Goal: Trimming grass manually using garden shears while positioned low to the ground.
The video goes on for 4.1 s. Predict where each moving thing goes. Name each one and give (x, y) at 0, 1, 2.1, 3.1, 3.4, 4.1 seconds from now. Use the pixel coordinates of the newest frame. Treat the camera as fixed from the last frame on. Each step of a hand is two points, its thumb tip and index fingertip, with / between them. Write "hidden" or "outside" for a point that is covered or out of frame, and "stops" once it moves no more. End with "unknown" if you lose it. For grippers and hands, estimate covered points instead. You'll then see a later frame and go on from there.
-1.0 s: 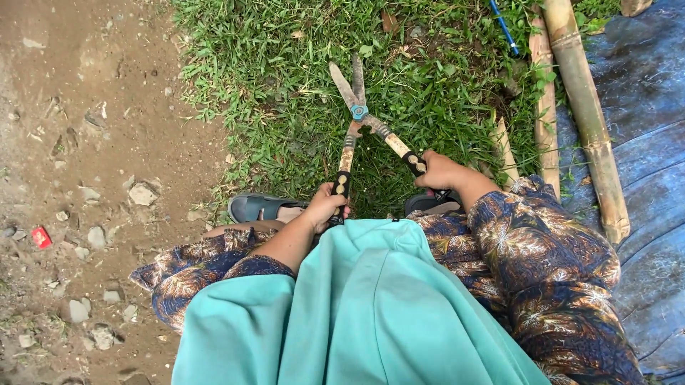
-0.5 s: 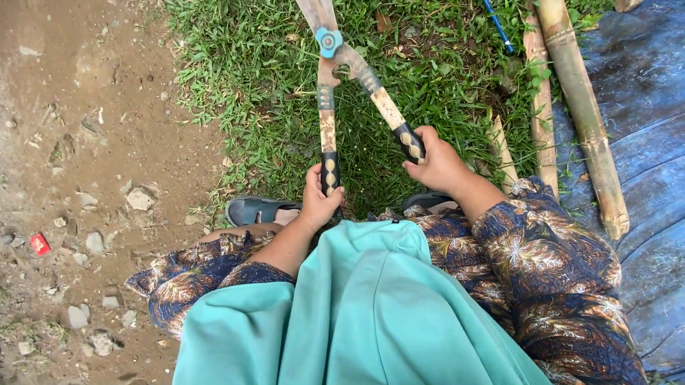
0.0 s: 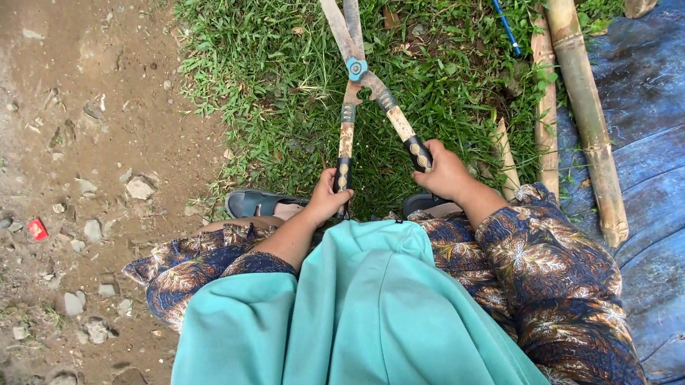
garden shears with blue pivot knob: (356, 71) (355, 71) (334, 44) (345, 87) (349, 91) (351, 49)
left hand: (348, 191)/(340, 174) (346, 178)/(339, 164) (337, 175)/(327, 158) (346, 185)/(338, 175) (344, 186)/(338, 177) (309, 143)/(325, 143)
right hand: (413, 179)/(421, 154) (408, 165)/(414, 145) (399, 157)/(407, 136) (403, 171)/(408, 155) (404, 173)/(408, 157) (416, 166)/(416, 141)

